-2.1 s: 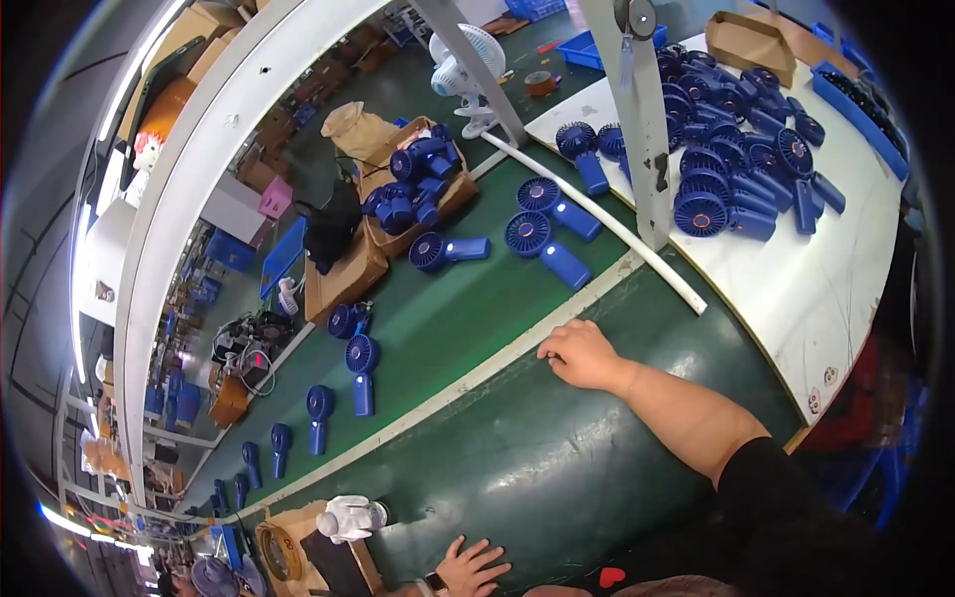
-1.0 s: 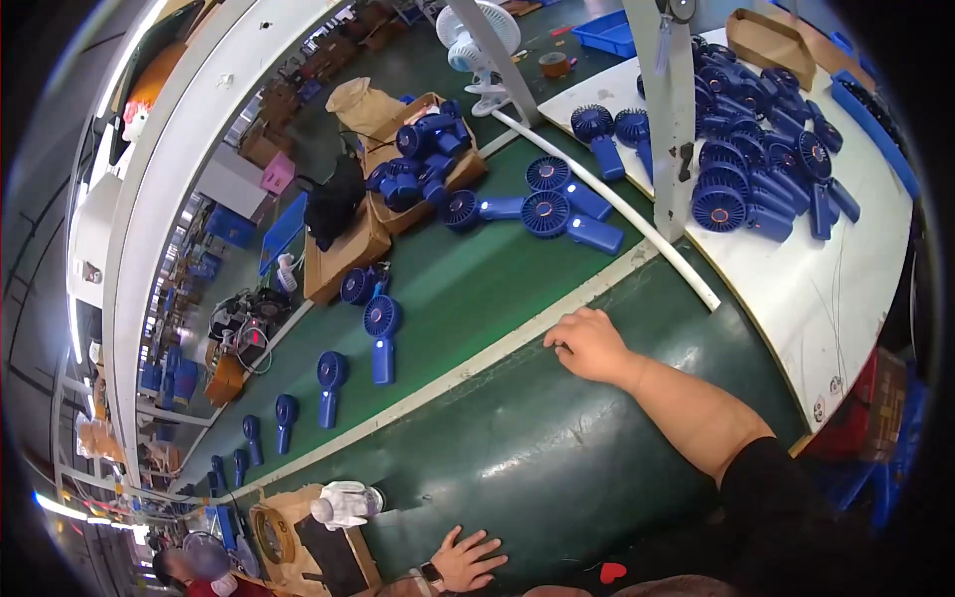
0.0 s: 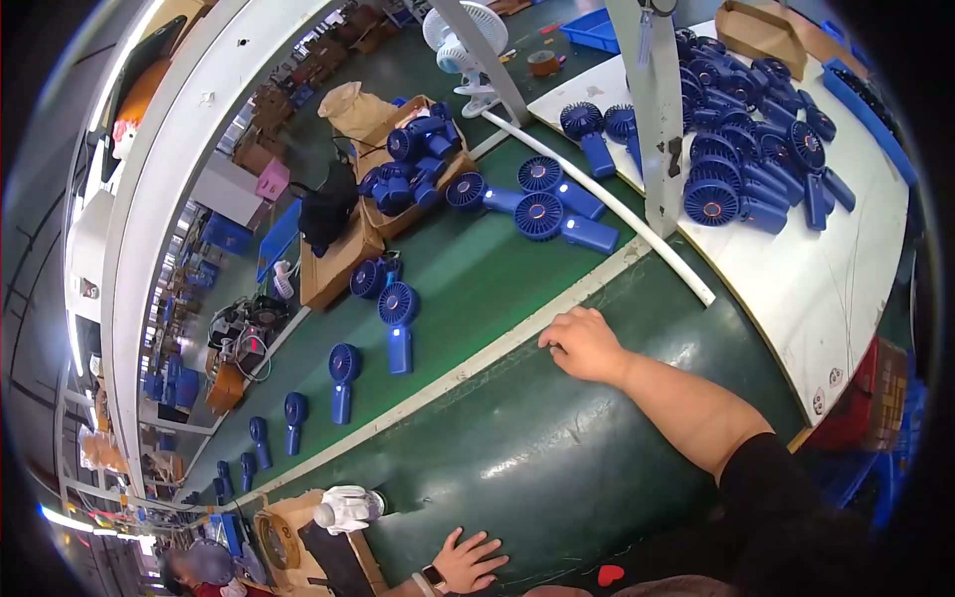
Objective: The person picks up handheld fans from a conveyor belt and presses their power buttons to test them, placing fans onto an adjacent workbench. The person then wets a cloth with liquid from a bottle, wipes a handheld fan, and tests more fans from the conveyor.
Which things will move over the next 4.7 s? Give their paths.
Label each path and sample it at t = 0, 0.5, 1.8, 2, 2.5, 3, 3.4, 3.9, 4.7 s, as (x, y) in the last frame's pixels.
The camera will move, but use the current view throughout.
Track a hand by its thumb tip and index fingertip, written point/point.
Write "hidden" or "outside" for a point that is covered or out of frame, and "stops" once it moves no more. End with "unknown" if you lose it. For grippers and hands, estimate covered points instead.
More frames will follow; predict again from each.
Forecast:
blue handheld fan with open handle: (375, 276) (375, 276) (375, 276) (375, 276) (376, 259) (365, 260) (327, 228) (327, 228) hidden
blue handheld fan: (398, 322) (398, 322) (398, 322) (398, 322) (398, 322) (398, 322) (398, 322) (449, 261) (476, 332)
left hand: (489, 576)/(506, 556) (492, 487)/(479, 464) (585, 408)/(582, 385) (578, 404)/(576, 387) (578, 400)/(582, 388) (573, 397)/(576, 385) (573, 398)/(575, 385) (570, 399)/(571, 386) (552, 410)/(551, 394)
right hand: (558, 349)/(548, 346) (560, 348)/(550, 345) (411, 228)/(415, 227) (430, 237)/(432, 237) (432, 218)/(436, 215) (388, 158)/(397, 162) (414, 206)/(414, 196) (521, 276)/(527, 245) (548, 322)/(508, 335)

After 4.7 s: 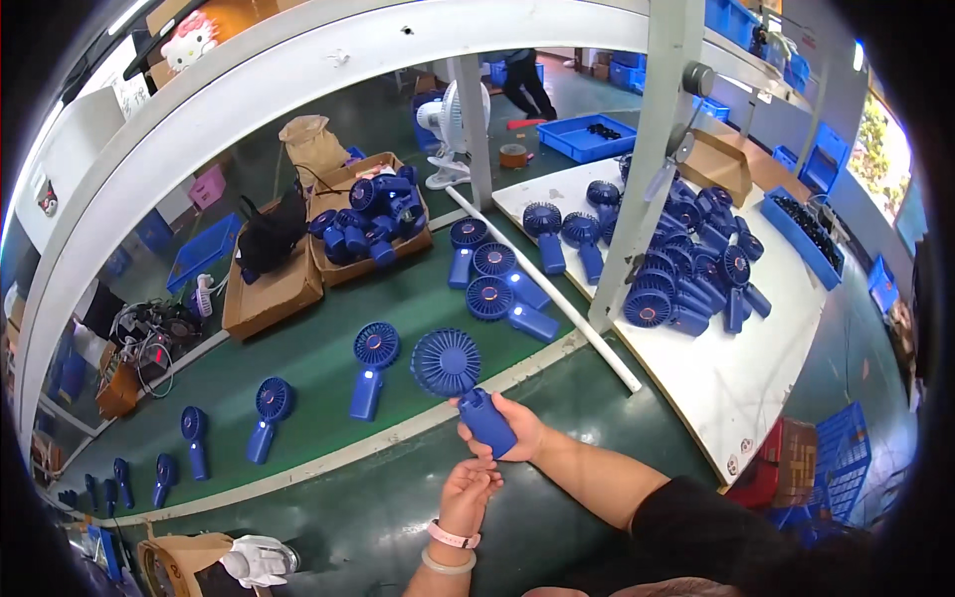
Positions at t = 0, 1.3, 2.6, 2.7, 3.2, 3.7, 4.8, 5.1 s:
blue handheld fan: (464, 390) (438, 404) (383, 452) (384, 452) (376, 455) (386, 456) stops
blue handheld fan: (372, 366) (372, 366) (469, 314) (474, 306) (457, 327) (482, 386) (470, 414) (444, 424)
left hand: (486, 476)/(485, 462) (490, 487)/(442, 443) (463, 466)/(437, 440) (464, 465)/(440, 438) (460, 466)/(445, 443) (446, 482)/(444, 465) (451, 488)/(429, 447) (436, 487)/(430, 440)
right hand: (496, 393)/(453, 401) (459, 438)/(448, 421) (440, 381)/(435, 350) (433, 376)/(433, 354) (457, 359)/(451, 350) (492, 404)/(449, 412) (463, 439)/(454, 415) (456, 448)/(444, 426)

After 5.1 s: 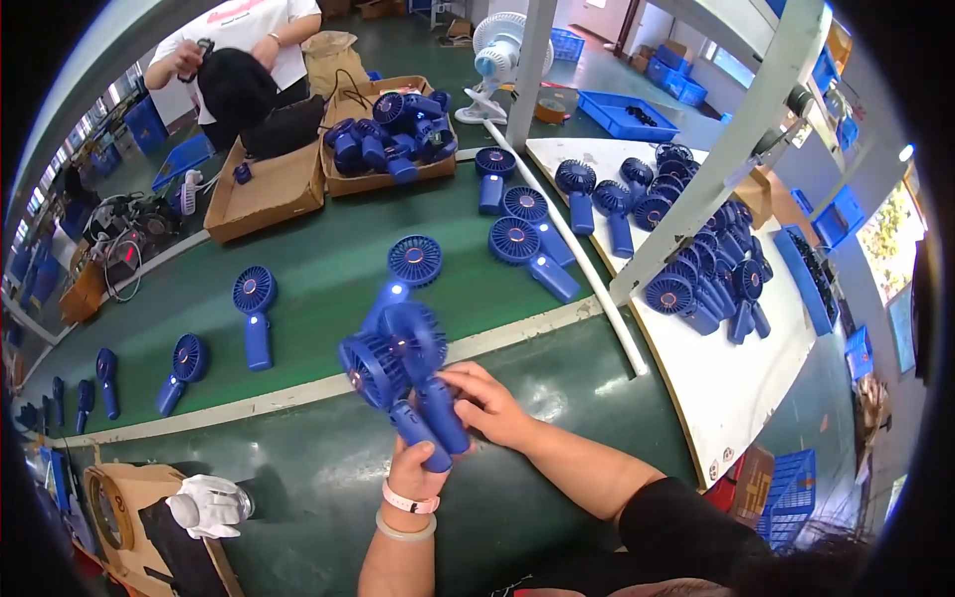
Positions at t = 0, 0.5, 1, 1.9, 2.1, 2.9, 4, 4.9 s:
blue handheld fan: (392, 400) (378, 407) (385, 412) (383, 408) (388, 408) (452, 418) (440, 349) (709, 369)
blue handheld fan: (424, 370) (406, 382) (416, 384) (411, 379) (413, 378) (435, 377) (473, 345) (712, 350)
blue handheld fan: (404, 278) (419, 275) (462, 320) (467, 350) (466, 352) (412, 336) (511, 348) (721, 336)
left hand: (427, 444)/(424, 388) (416, 460)/(409, 399) (430, 466)/(417, 398) (439, 452)/(407, 390) (446, 447)/(408, 389) (482, 439)/(439, 394) (457, 429)/(434, 387) (438, 416)/(435, 399)
right hand: (454, 402)/(443, 375) (405, 340)/(400, 305) (491, 340)/(465, 332) (468, 384)/(460, 358) (468, 384)/(460, 360) (451, 456)/(440, 393) (522, 356)/(464, 360) (716, 390)/(731, 349)

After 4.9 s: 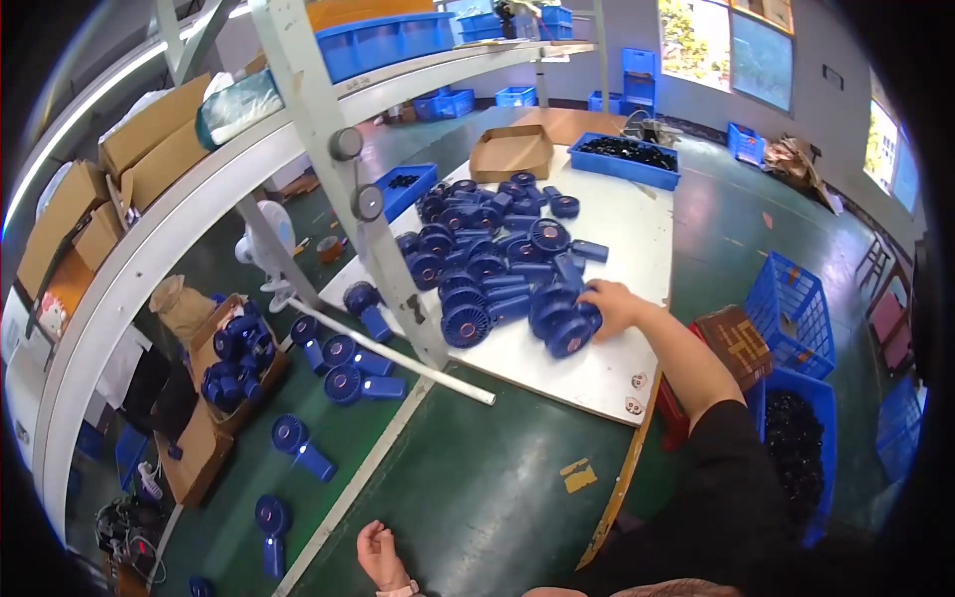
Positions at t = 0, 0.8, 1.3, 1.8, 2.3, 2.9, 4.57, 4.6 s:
blue handheld fan: (575, 331) (585, 306) stops
blue handheld fan: (566, 315) (570, 293) stops
blue handheld fan: (560, 300) (562, 277) stops
blue handheld fan: (300, 446) (327, 420) (348, 415) (367, 472) (378, 482) (376, 490) (357, 528) (358, 525)
blue handheld fan: (272, 531) (272, 531) (272, 531) (272, 531) (272, 531) (272, 531) (344, 436) (345, 435)
left hand: (385, 531)/(375, 521) (404, 526)/(395, 517) (403, 526)/(393, 518) (405, 533)/(382, 521) (403, 534)/(365, 519) (407, 535)/(364, 517) (372, 540)/(361, 530) (373, 539)/(361, 529)
right hand: (596, 340)/(581, 298) (353, 463)/(336, 432) (350, 444)/(344, 435) (369, 473)/(352, 487) (366, 508)/(360, 495) (370, 508)/(359, 498) (341, 488)/(332, 468) (337, 485)/(331, 465)

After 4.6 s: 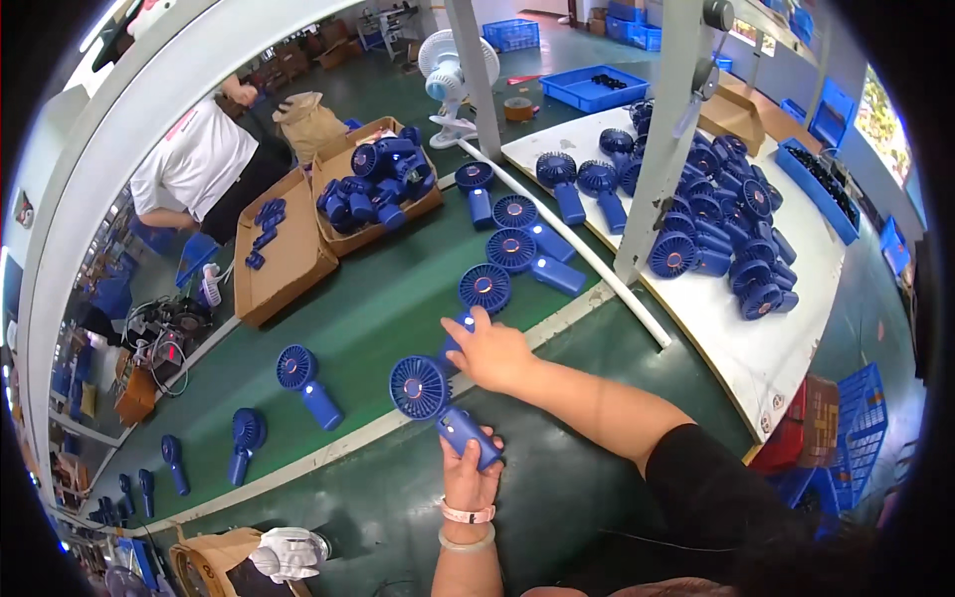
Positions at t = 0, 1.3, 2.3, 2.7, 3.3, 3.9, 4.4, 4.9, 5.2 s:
blue handheld fan: (440, 409) (443, 428) (435, 428) stops
blue handheld fan: (475, 306) (476, 387) (491, 374) (494, 375) (496, 366) (384, 207) stops
blue handheld fan: (306, 384) (306, 384) (306, 384) (306, 384) (306, 384) (306, 384) (400, 363) (443, 384) (459, 383)
left hand: (473, 440)/(459, 422) (492, 449)/(494, 429) (485, 459)/(473, 431) (481, 461)/(467, 431) (478, 454)/(464, 429) (477, 450)/(461, 426) (473, 454)/(458, 430) (484, 455)/(463, 430) (486, 457)/(464, 432)
right hand: (455, 362)/(456, 336) (524, 392)/(483, 389) (518, 384)/(488, 398) (505, 405)/(493, 384) (502, 412)/(491, 379) (402, 267)/(402, 235) (475, 353)/(461, 350) (516, 376)/(487, 383) (503, 401)/(491, 385)

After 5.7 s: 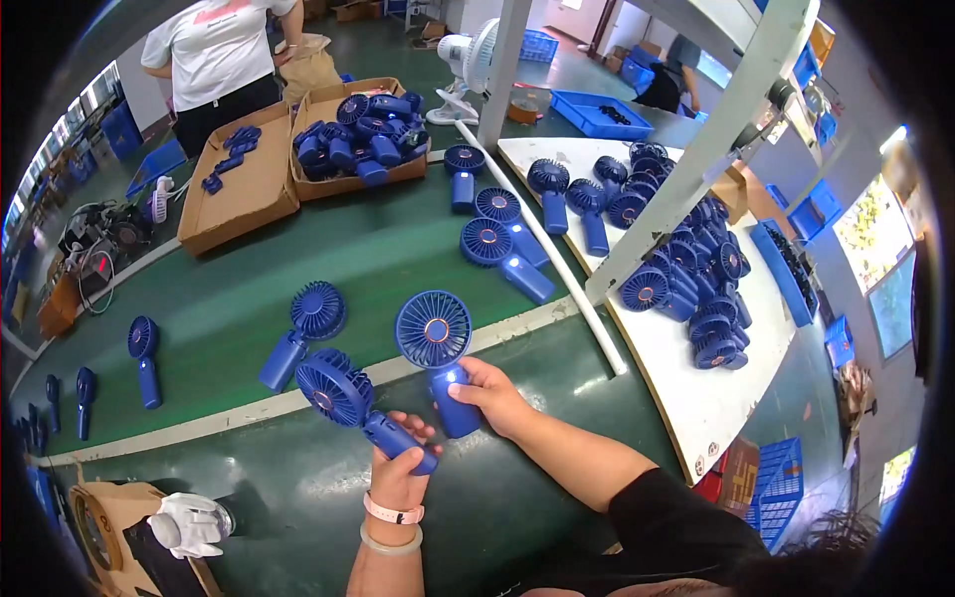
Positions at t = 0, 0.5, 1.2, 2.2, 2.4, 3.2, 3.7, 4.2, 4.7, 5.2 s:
blue handheld fan: (361, 409) (365, 409) (359, 421) (367, 418) (368, 417) (365, 416) (372, 422) (457, 431) (663, 377) (668, 325)
blue handheld fan: (440, 358) (399, 391) (391, 399) (403, 391) (405, 389) (401, 386) (414, 403) (528, 420) (729, 373) (722, 312)
blue handheld fan: (503, 257) (503, 257) (449, 362) (449, 351) (451, 356) (453, 361) (453, 361) (467, 359) (690, 344) (692, 296)
left hand: (421, 453)/(400, 418) (395, 462)/(394, 401) (418, 477)/(402, 405) (424, 475)/(408, 405) (423, 475)/(407, 405) (428, 466)/(403, 405) (441, 465)/(415, 401) (478, 482)/(468, 427) (436, 440)/(444, 411) (424, 455)/(416, 419)
right hand: (449, 389)/(438, 373) (461, 354)/(459, 319) (491, 371)/(442, 378) (485, 360)/(446, 380) (483, 371)/(448, 379) (458, 394)/(449, 371) (452, 391)/(447, 364) (472, 472)/(488, 395) (669, 399)/(688, 359) (678, 345)/(692, 310)

